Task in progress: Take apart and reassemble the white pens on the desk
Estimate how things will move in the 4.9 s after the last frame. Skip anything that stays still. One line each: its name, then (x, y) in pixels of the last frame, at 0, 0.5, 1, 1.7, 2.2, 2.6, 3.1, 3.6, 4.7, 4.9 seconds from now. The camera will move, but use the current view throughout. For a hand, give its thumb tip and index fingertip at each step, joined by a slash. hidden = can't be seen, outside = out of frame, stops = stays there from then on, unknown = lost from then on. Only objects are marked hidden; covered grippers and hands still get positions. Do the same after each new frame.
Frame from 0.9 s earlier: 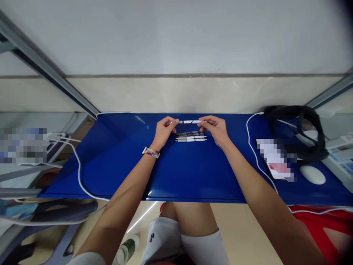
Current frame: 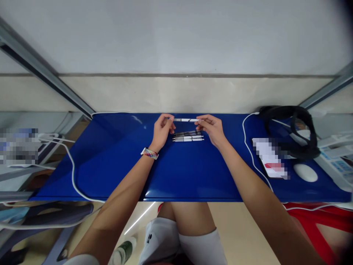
left hand: (174, 119)/(173, 118) (175, 120)/(176, 120) (177, 120)/(177, 122) (181, 123)/(178, 118) (181, 123)/(179, 120) (180, 123)/(179, 119) (179, 121)/(177, 118) (179, 121)/(177, 119) (180, 123)/(179, 120) (181, 124)/(179, 121)
right hand: (198, 120)/(198, 118) (197, 121)/(197, 119) (199, 119)/(198, 118) (206, 113)/(197, 116) (206, 114)/(199, 116) (207, 114)/(200, 116) (205, 116)/(200, 117) (204, 117)/(203, 115) (209, 114)/(202, 111) (208, 114)/(203, 112)

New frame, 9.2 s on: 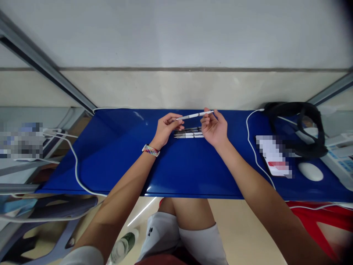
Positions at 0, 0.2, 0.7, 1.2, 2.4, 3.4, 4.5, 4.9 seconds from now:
white pen with gray grip: (194, 116) (194, 116) (194, 116) (192, 114) (190, 127) stops
left hand: (183, 121)/(181, 118) (184, 121)/(182, 118) (184, 121)/(181, 118) (182, 119)/(180, 116) (179, 128)/(183, 129) (177, 118)/(178, 118) (179, 121)/(181, 121) (178, 123)/(182, 123)
right hand: (212, 107)/(205, 108) (211, 107)/(206, 108) (211, 105)/(205, 110) (211, 105)/(203, 109) (200, 125)/(197, 126) (198, 119)/(194, 120) (202, 121)/(195, 119) (201, 122)/(195, 122)

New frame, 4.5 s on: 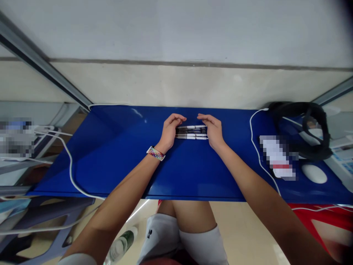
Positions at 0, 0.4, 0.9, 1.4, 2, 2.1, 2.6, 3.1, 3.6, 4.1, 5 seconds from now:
white pen with gray grip: (191, 138) (191, 138) (191, 138) (191, 139) (191, 144) (191, 144) (191, 127) (194, 118) stops
left hand: (180, 120)/(183, 120) (180, 122)/(184, 122) (177, 122)/(180, 121) (177, 122)/(180, 122) (176, 121)/(180, 122) (177, 121)/(180, 121) (188, 119)/(187, 124) (186, 119)/(184, 120) (182, 116)/(180, 122) (185, 118)/(181, 117) (181, 114)/(181, 118)
right hand: (204, 120)/(197, 119) (204, 122)/(197, 121) (203, 121)/(198, 118) (188, 138)/(189, 144) (191, 144)/(194, 142) (192, 147)/(194, 143) (195, 131)/(196, 132) (204, 117)/(204, 117) (202, 118)/(202, 117) (204, 116)/(205, 115) (206, 116)/(206, 113)

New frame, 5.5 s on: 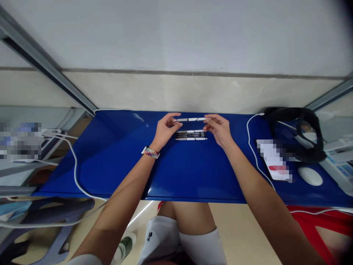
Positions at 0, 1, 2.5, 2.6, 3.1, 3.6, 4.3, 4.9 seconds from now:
left hand: (184, 124)/(181, 116) (179, 121)/(177, 117) (174, 116)/(175, 114) (174, 116)/(175, 114) (173, 115)/(170, 115) (173, 115)/(170, 115) (173, 116)/(171, 116) (177, 117)/(175, 120)
right hand: (205, 119)/(206, 117) (211, 117)/(211, 114) (213, 117)/(213, 114) (213, 117)/(213, 114) (213, 117)/(213, 114) (213, 116)/(214, 113) (212, 117)/(212, 114) (207, 119)/(207, 116)

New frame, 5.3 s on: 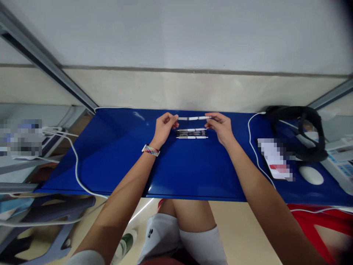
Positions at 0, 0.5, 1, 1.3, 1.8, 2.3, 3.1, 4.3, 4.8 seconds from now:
left hand: (179, 114)/(175, 123) (175, 113)/(171, 129) (178, 114)/(176, 126) (182, 119)/(179, 128) (183, 120)/(180, 121) (180, 119)/(178, 114) (180, 119)/(180, 115) (184, 120)/(181, 115) (186, 121)/(185, 117)
right hand: (206, 119)/(206, 115) (203, 121)/(204, 116) (205, 120)/(205, 116) (204, 120)/(205, 116) (204, 120)/(204, 117) (205, 119)/(205, 116) (204, 119)/(204, 116) (212, 114)/(202, 112) (215, 113)/(203, 114)

